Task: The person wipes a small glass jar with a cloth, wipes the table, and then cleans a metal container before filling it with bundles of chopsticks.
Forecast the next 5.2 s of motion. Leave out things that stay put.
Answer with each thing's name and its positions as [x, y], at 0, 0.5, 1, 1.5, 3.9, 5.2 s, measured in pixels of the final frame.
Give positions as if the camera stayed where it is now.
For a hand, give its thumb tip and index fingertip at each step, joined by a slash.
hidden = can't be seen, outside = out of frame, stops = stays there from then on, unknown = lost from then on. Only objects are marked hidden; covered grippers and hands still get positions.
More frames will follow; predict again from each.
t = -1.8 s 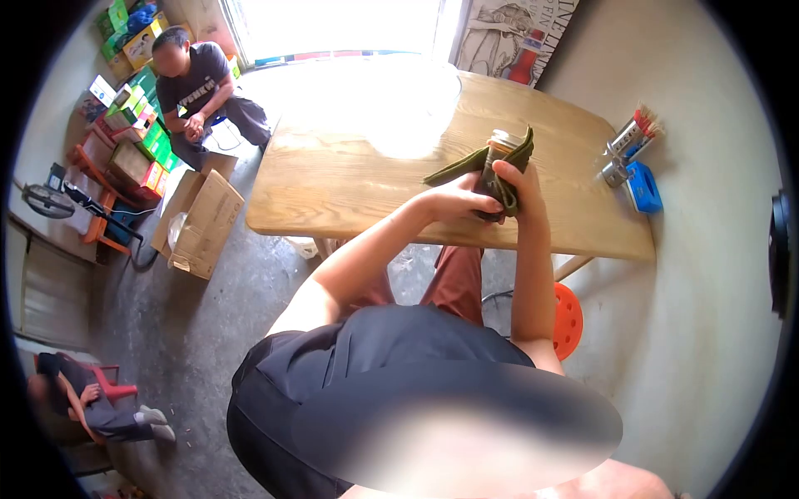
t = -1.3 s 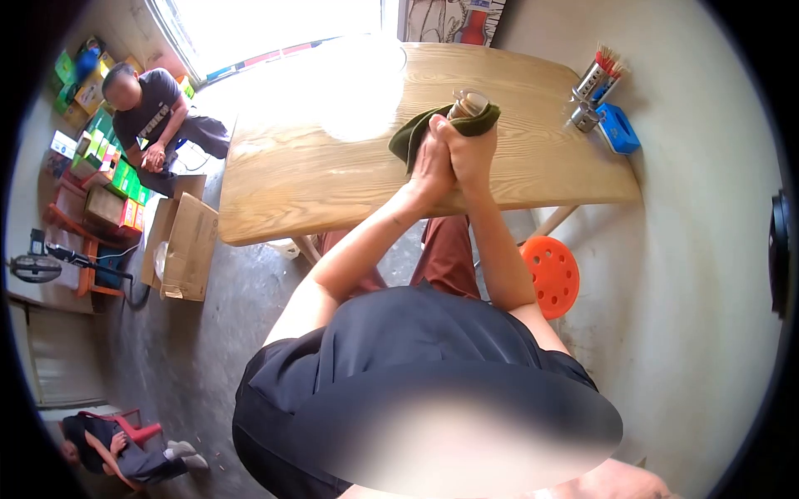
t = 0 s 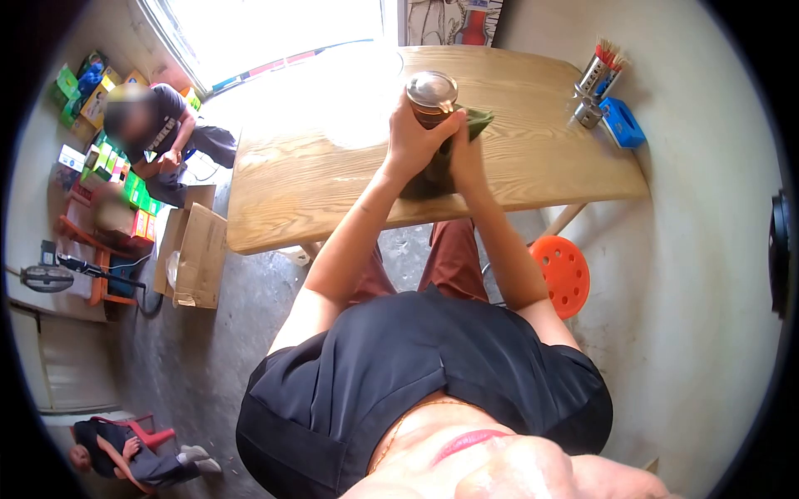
small glass jar with metal lid: [431, 105] [435, 126] [442, 130] [426, 126] hidden [434, 139]
olive green cloth: [442, 160] [461, 162] [457, 177] [471, 142] [407, 136] [425, 162]
left hand: [461, 114]/[444, 90] [463, 130]/[456, 114] [471, 135]/[447, 111] [450, 129]/[439, 113] [451, 142]/[442, 124] [454, 159]/[443, 127]
right hand: [462, 108]/[442, 105] [485, 134]/[457, 115] [469, 138]/[442, 131] [438, 150]/[452, 115] [416, 136]/[412, 115] [449, 164]/[428, 133]

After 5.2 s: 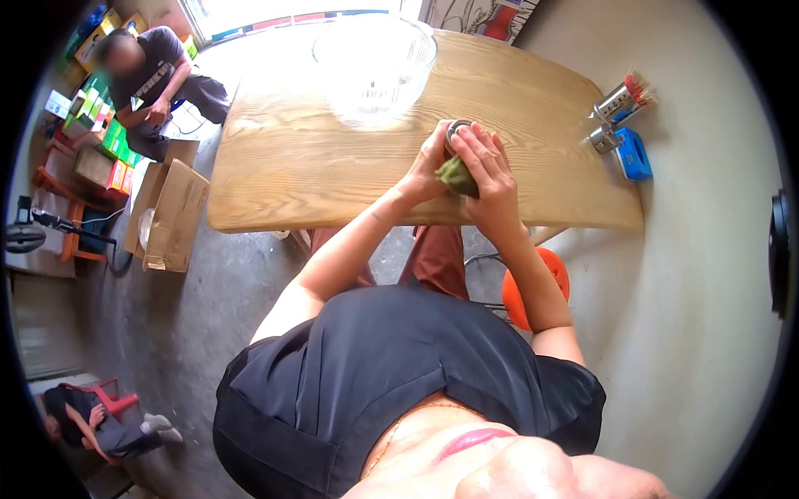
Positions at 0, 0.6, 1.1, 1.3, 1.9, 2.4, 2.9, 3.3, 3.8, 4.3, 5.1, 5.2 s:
small glass jar with metal lid: [457, 140] [457, 136] [455, 137] [454, 138] [444, 132] [472, 143] [498, 107] [571, 154] [631, 163] [626, 158] stops
olive green cloth: [458, 176] [536, 173] [447, 148] [477, 172] [474, 172] [440, 189] [486, 173] [504, 174] [480, 167] [474, 168] [464, 168] [463, 168]
perforated metal holder with chopsticks: [614, 104] [614, 104] [614, 104] [614, 104] [614, 104] [614, 104] [614, 104] [614, 104] [614, 104] [614, 104] [608, 98] [596, 89]
left hand: [475, 167]/[470, 129] [478, 152]/[448, 113] [432, 145]/[445, 124] [468, 147]/[452, 122] [466, 143]/[452, 113] [491, 157]/[480, 125] [507, 113]/[497, 91] [542, 166]/[527, 107] [521, 194]/[524, 161] unknown
right hand: [471, 173]/[459, 136] [538, 158]/[526, 139] [442, 145]/[432, 119] [464, 182]/[464, 153] [448, 159]/[439, 139] [473, 152]/[459, 146] [510, 147]/[552, 127] [538, 159]/[557, 150] [610, 160]/[629, 167] [603, 164]/[629, 176] [618, 85]/[622, 83] [613, 74]/[613, 75]

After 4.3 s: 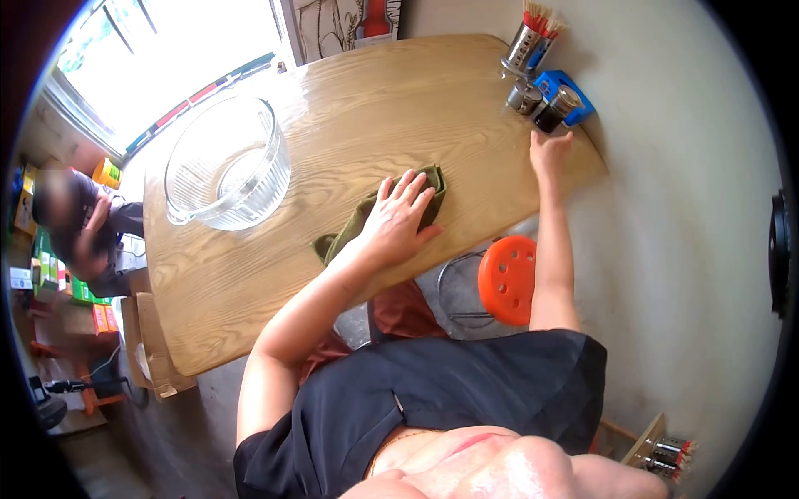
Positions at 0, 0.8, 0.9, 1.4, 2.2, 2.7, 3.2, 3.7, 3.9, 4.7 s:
olive green cloth: [381, 213] [374, 216] [372, 216] [378, 216] [436, 181] [382, 175] [374, 184] [456, 177] [394, 171] [398, 217]
perforated metal holder with chopsticks: [524, 49] [509, 43] [491, 41] [352, 144] [348, 161] [344, 174] [346, 183] [359, 192] [345, 191] [335, 235]
right hand: [534, 122]/[568, 121] [515, 26]/[519, 21] [503, 16]/[504, 17] [383, 114]/[383, 107] [430, 177]/[427, 173] [383, 154]/[372, 152] [383, 139]/[367, 146] [461, 165]/[453, 166] [382, 184]/[371, 156] [392, 121]/[374, 117]

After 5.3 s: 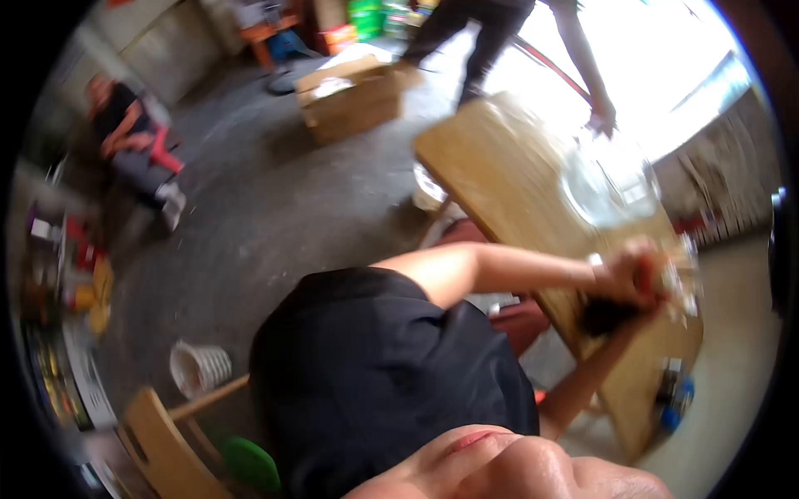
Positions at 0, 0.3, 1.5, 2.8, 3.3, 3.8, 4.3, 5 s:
olive green cloth: [605, 314] [589, 313] [611, 298] [600, 292] [617, 302] [618, 299] [609, 291] [627, 309]
perforated metal holder with chopsticks: [627, 282] [630, 284] [619, 262] [624, 267] [628, 266] [631, 260] [620, 265] [612, 246]
left hand: [646, 306]/[663, 258] [647, 297]/[647, 259] [628, 279]/[637, 235] [643, 278]/[647, 241] [643, 278]/[645, 240] [644, 271]/[643, 232] [641, 270]/[643, 238] [628, 257]/[624, 192]
right hand: [665, 298]/[656, 281] [638, 298]/[630, 279] [642, 291]/[642, 271] [583, 277]/[606, 272] [616, 292]/[625, 284] [610, 285]/[624, 280] [638, 287]/[630, 274] [644, 323]/[638, 310]

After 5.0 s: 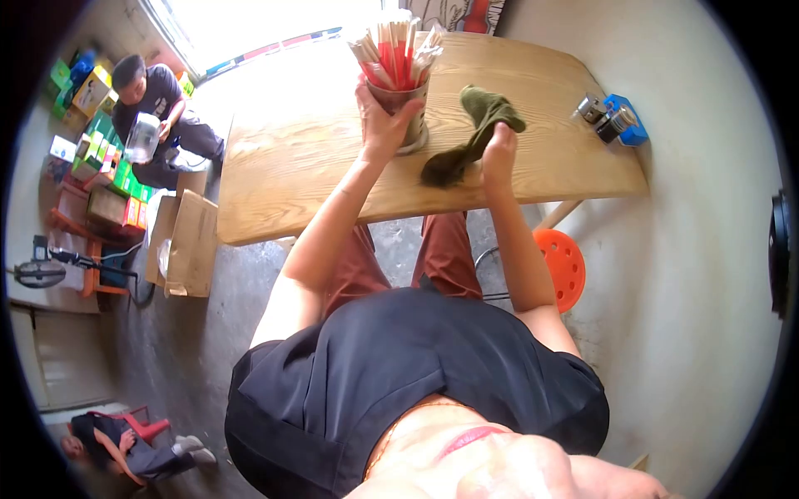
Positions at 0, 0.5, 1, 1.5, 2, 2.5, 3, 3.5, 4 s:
olive green cloth: [478, 128] [435, 131] [427, 138] [424, 137] [423, 133] [426, 138] [420, 136] [416, 132] [419, 129]
perforated metal holder with chopsticks: [402, 112] [402, 111] [402, 111] [394, 111] [388, 113] [390, 117] [386, 107] [382, 105] [370, 112]
left hand: [422, 101]/[361, 71] [408, 71]/[407, 65] [410, 74]/[390, 63] [405, 74]/[378, 60] [391, 72]/[371, 63] [392, 104]/[369, 72] [382, 84]/[382, 80] [377, 82]/[382, 76] [389, 97]/[381, 97]
right hand: [502, 118]/[488, 116] [404, 126]/[406, 113] [402, 128]/[407, 110] [394, 141]/[399, 121] [401, 119]/[398, 120] [424, 99]/[416, 108] [393, 136]/[392, 138] [386, 138]/[385, 130] [406, 108]/[394, 101]

